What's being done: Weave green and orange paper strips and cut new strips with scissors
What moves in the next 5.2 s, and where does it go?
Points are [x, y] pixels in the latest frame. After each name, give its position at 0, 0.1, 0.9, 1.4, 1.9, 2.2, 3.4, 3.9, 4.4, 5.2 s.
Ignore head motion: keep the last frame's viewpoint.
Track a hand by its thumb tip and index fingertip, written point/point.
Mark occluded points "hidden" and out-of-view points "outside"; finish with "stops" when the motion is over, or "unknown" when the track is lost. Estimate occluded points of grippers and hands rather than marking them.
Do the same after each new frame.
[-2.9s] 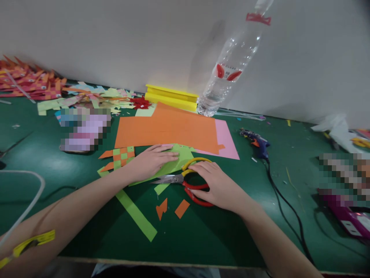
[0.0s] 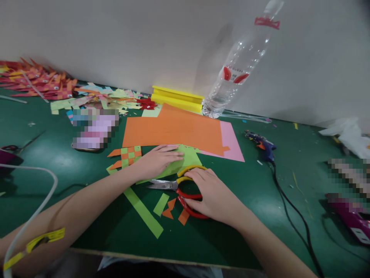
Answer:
scissors with red and yellow handles: [180, 187] [179, 187] [173, 188] [175, 194] [227, 150] stops
wide green paper strip: hidden hidden hidden hidden hidden hidden hidden hidden [193, 138] [175, 159]
green paper sheet: [176, 164] [176, 164] [176, 164] [176, 163] [179, 164] [181, 164] [182, 163] [181, 161] [169, 163] [194, 159]
left hand: [171, 162]/[183, 160] [172, 163]/[183, 159] [172, 163]/[183, 160] [170, 159]/[182, 159] [173, 163]/[180, 160] [174, 165]/[181, 164] [176, 174]/[175, 173] [180, 178]/[191, 175] [184, 189]/[189, 188] [185, 191]/[188, 172]
right hand: [186, 197]/[183, 180] [186, 196]/[181, 179] [178, 199]/[176, 179] [186, 204]/[179, 183] [225, 157]/[231, 146] [230, 153]/[240, 143] [203, 175]/[197, 166] [208, 165]/[201, 163] [224, 159]/[219, 154] [207, 166]/[203, 164]

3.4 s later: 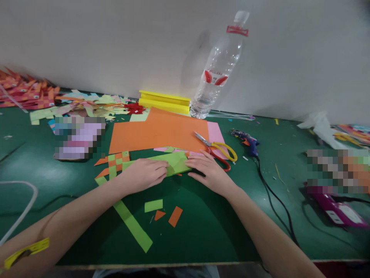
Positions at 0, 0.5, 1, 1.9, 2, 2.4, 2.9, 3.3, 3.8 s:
wide green paper strip: hidden hidden [178, 139] [163, 161] [159, 170] [161, 176] [158, 175] [161, 177] [178, 202]
green paper sheet: [170, 164] [168, 162] [155, 165] [180, 160] stops
left hand: [164, 176]/[164, 175] [167, 180]/[177, 175] [172, 190]/[177, 189] [174, 192]/[176, 173] [174, 196]/[176, 170] [175, 200]/[180, 156] [172, 198]/[185, 169] [171, 206]/[184, 170] [171, 212]/[188, 177]
right hand: [191, 174]/[184, 167] [195, 165]/[188, 163] [209, 157]/[204, 153] [194, 165]/[190, 163] [189, 171]/[187, 170] [185, 177]/[183, 176] [186, 176]/[184, 175] [186, 176]/[182, 175] [184, 184]/[180, 177]

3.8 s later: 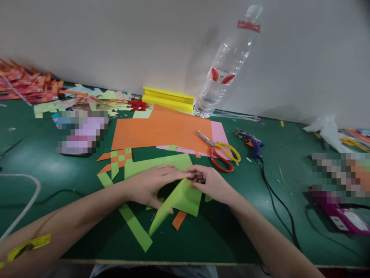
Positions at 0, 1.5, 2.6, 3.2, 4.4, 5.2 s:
wide green paper strip: [180, 201] [152, 148] [164, 140] [182, 135] [183, 135] [188, 126]
left hand: [173, 211]/[191, 177] [163, 158]/[167, 152] [165, 153]/[169, 152] [173, 165]/[174, 157] [172, 166]/[173, 156] [173, 167]/[170, 164]
right hand: [187, 184]/[183, 176] [176, 181]/[177, 173] [171, 173]/[173, 176] [178, 164]/[178, 169] stops

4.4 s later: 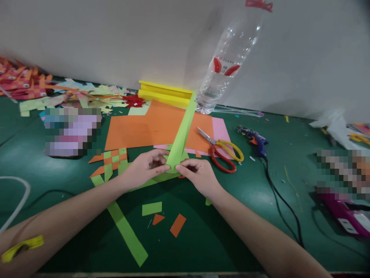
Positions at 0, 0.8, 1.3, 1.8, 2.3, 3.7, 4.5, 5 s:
wide green paper strip: [182, 134] [187, 124] [199, 126] [182, 129] [168, 138] [169, 145] [166, 146] [154, 139]
left hand: [170, 168]/[171, 157] [171, 170]/[168, 165] [169, 165]/[165, 169] [171, 167]/[163, 170] [163, 157]/[159, 160] [166, 161]/[162, 164] [171, 170]/[174, 168] [166, 161]/[168, 162]
right hand: [176, 168]/[177, 173] [175, 169]/[177, 172] [175, 168]/[178, 171] [173, 172]/[177, 178] [171, 178]/[177, 182] [174, 172]/[179, 180] [173, 174]/[179, 181] [172, 175]/[176, 178]

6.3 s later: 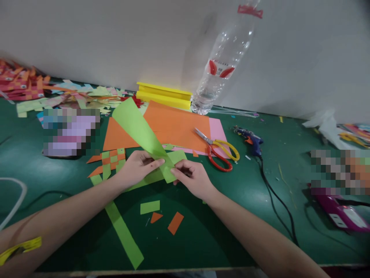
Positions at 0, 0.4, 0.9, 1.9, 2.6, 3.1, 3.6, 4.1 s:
wide green paper strip: [144, 137] [159, 144] [161, 146] [151, 143] [139, 140] [139, 139] [159, 147] [158, 153]
left hand: [164, 162]/[166, 163] [167, 169]/[170, 168] [168, 169]/[171, 170] [167, 172]/[169, 172] [164, 159]/[158, 170] [165, 160]/[161, 168] [166, 167]/[170, 164] [154, 149]/[154, 153]

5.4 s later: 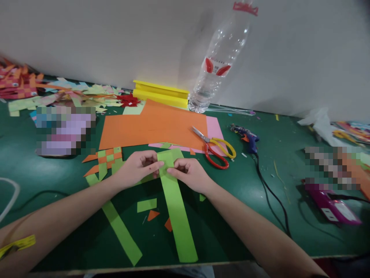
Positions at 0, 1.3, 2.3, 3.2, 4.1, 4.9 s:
wide green paper strip: [176, 207] [178, 219] [180, 187] [187, 201] [182, 210] [183, 207]
left hand: [163, 165]/[157, 171] [167, 173]/[160, 179] [156, 152]/[151, 161] [162, 163]/[155, 169] [164, 166]/[146, 170] [165, 168]/[148, 172]

